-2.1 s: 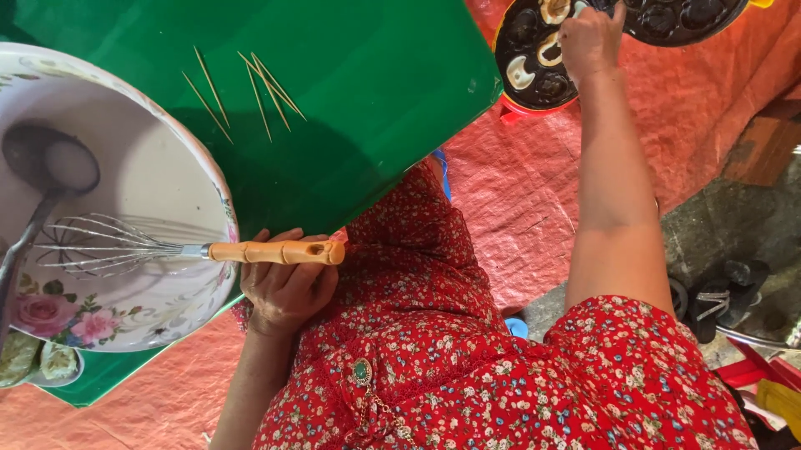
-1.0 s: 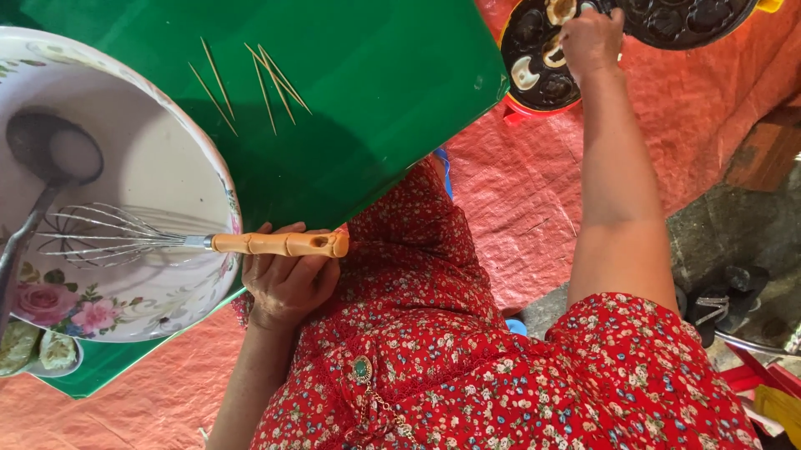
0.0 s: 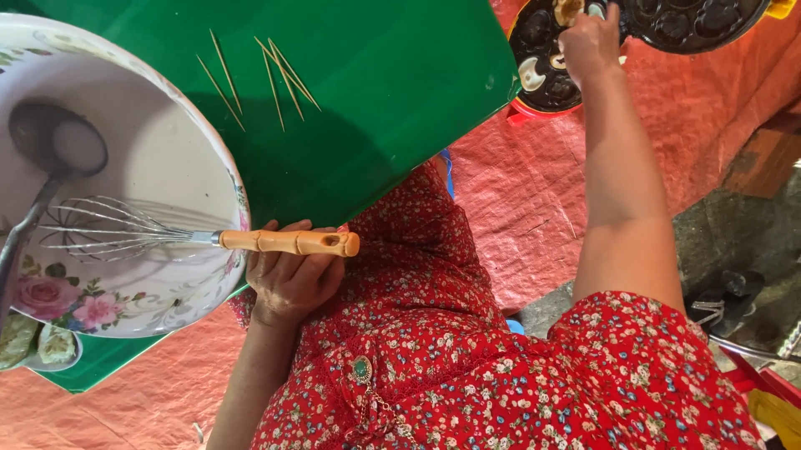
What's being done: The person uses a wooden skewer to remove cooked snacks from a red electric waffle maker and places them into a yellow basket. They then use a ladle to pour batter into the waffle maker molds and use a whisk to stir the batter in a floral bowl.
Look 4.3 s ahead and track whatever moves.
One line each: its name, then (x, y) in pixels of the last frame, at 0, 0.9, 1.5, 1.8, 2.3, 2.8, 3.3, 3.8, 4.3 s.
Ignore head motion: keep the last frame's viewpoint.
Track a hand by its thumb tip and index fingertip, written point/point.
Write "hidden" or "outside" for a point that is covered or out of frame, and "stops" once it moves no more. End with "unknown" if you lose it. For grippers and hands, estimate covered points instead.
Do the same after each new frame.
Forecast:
ring-shaped snack: (557, 60) (564, 48) stops
right hand: (572, 44)/(565, 53) (570, 68)/(561, 68) (560, 62)/(559, 66) (561, 60)/(563, 64) (555, 63)/(558, 67) (573, 64)/(570, 70) (568, 60)/(565, 70) (561, 61)/(562, 67) (559, 63)/(564, 62)

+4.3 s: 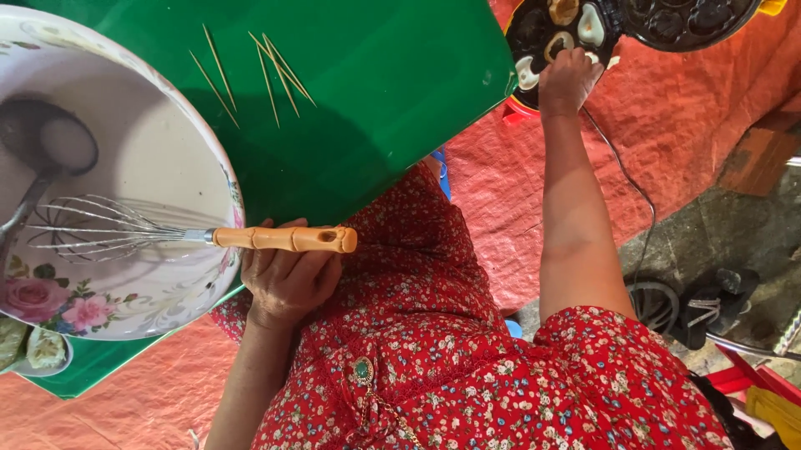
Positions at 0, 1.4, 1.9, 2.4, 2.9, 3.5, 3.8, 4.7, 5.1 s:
right hand: (555, 63)/(560, 62) (567, 57)/(567, 55) (551, 52)/(557, 56) (571, 54)/(567, 59) (573, 63)/(571, 67) (567, 29)/(569, 19) (559, 37)/(562, 30) (568, 41)/(569, 39) (567, 48)/(571, 49)

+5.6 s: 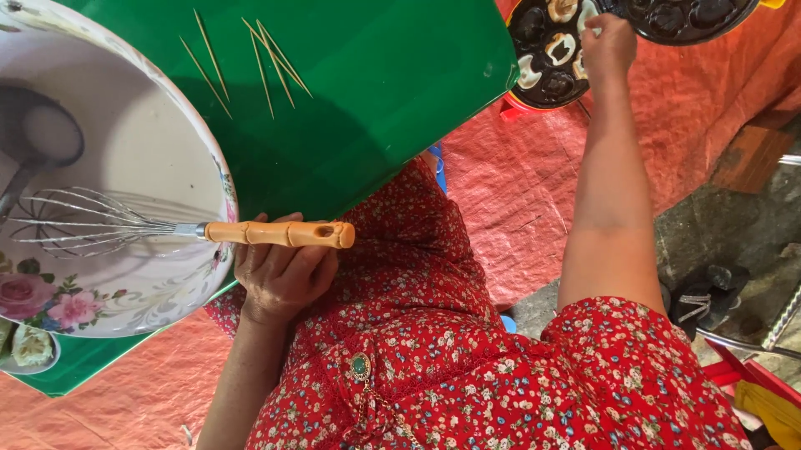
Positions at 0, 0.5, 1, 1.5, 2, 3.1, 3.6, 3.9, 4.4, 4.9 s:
ring-shaped snack: (559, 49) (556, 49) (558, 48) (553, 44) (550, 43) outside outside outside outside outside
thin wooden skewer: (563, 47) (566, 50) (565, 48) (562, 48) (557, 42) outside outside outside outside outside
left hand: (330, 239)/(327, 248) (331, 240)/(329, 247) (332, 241)/(329, 248) (331, 241)/(328, 249) (332, 242)/(329, 247) (316, 264)/(316, 260) (274, 357)/(278, 350) (254, 341)/(247, 335) (243, 325)/(243, 319) (253, 313)/(248, 311)
right hand: (585, 31)/(586, 23) (568, 43)/(568, 47) (574, 46)/(573, 52) (570, 45)/(570, 47) (562, 38)/(563, 42) outside/(595, 0) outside outside outside outside

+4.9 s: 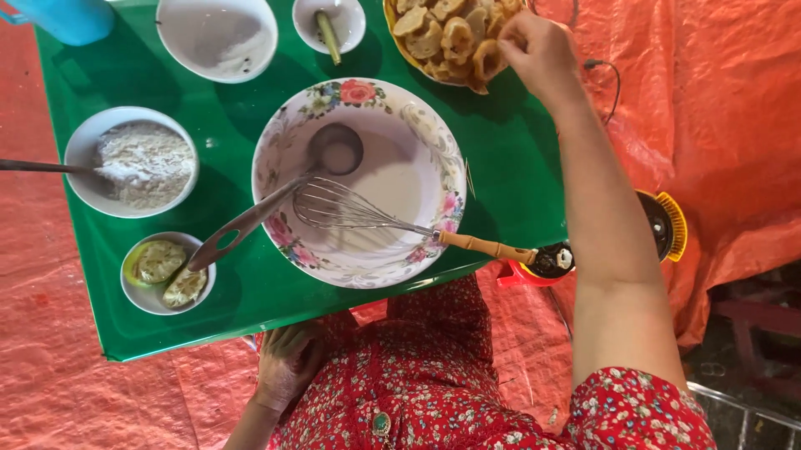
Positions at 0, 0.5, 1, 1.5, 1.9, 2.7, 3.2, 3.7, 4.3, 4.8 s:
wire whisk with bamboo-style handle: (417, 230) (417, 230) (417, 230) (467, 255) (447, 236) (499, 198) (500, 219) (481, 235) (450, 216) (442, 222)
metal ladle: (275, 198) (275, 198) (275, 198) (294, 208) (289, 213) (273, 236) (311, 203) (290, 224) (262, 208) (263, 203)
thin wooden skewer: (503, 45) hidden hidden hidden hidden (614, 240) (608, 260) (587, 259) hidden hidden
left hand: (322, 340)/(323, 335) (337, 342)/(336, 341) (237, 289)/(176, 242) (265, 250)/(265, 229) (271, 272)/(277, 257) (232, 288)/(246, 271) (294, 256)/(305, 246) (267, 270)/(280, 259) (247, 257)/(233, 245) (262, 274)/(246, 263)
right hand: (505, 44)/(507, 43) (555, 63)/(556, 47) (526, 271)/(500, 213) (545, 282)/(533, 269) (521, 255)/(509, 254) (583, 241)/(569, 235) (582, 260)/(567, 255) (558, 259)/(543, 258) (492, 259)/(492, 245) (511, 291)/(516, 271)

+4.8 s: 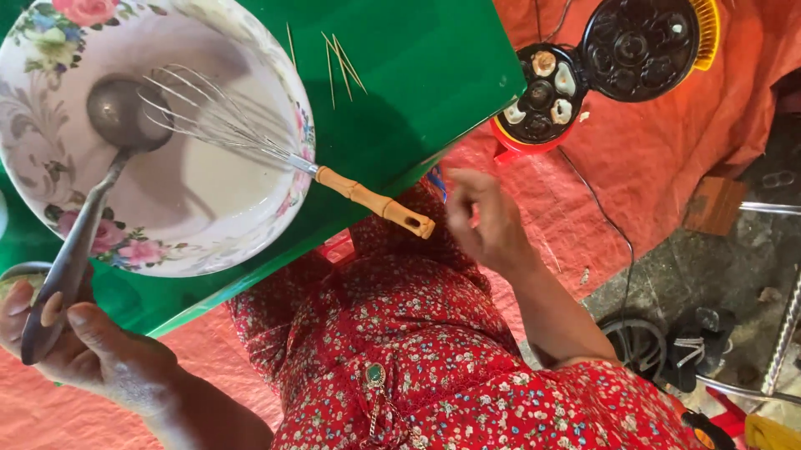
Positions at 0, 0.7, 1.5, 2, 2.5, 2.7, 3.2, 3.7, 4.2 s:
left hand: (76, 308)/(60, 298) (190, 286)/(127, 285) (188, 281)/(148, 281) (190, 285)/(147, 286) (187, 282)/(157, 277) (185, 280)/(156, 273) (192, 280)/(155, 279) (189, 280)/(164, 284) (193, 281)/(167, 282)
right hand: (452, 200)/(452, 174) (541, 119)/(535, 121) (532, 115)/(533, 119) (531, 113)/(534, 119) (528, 117)/(525, 118) (526, 116)/(523, 117) (529, 114)/(525, 117) (536, 116)/(527, 119) (525, 103)/(522, 101)

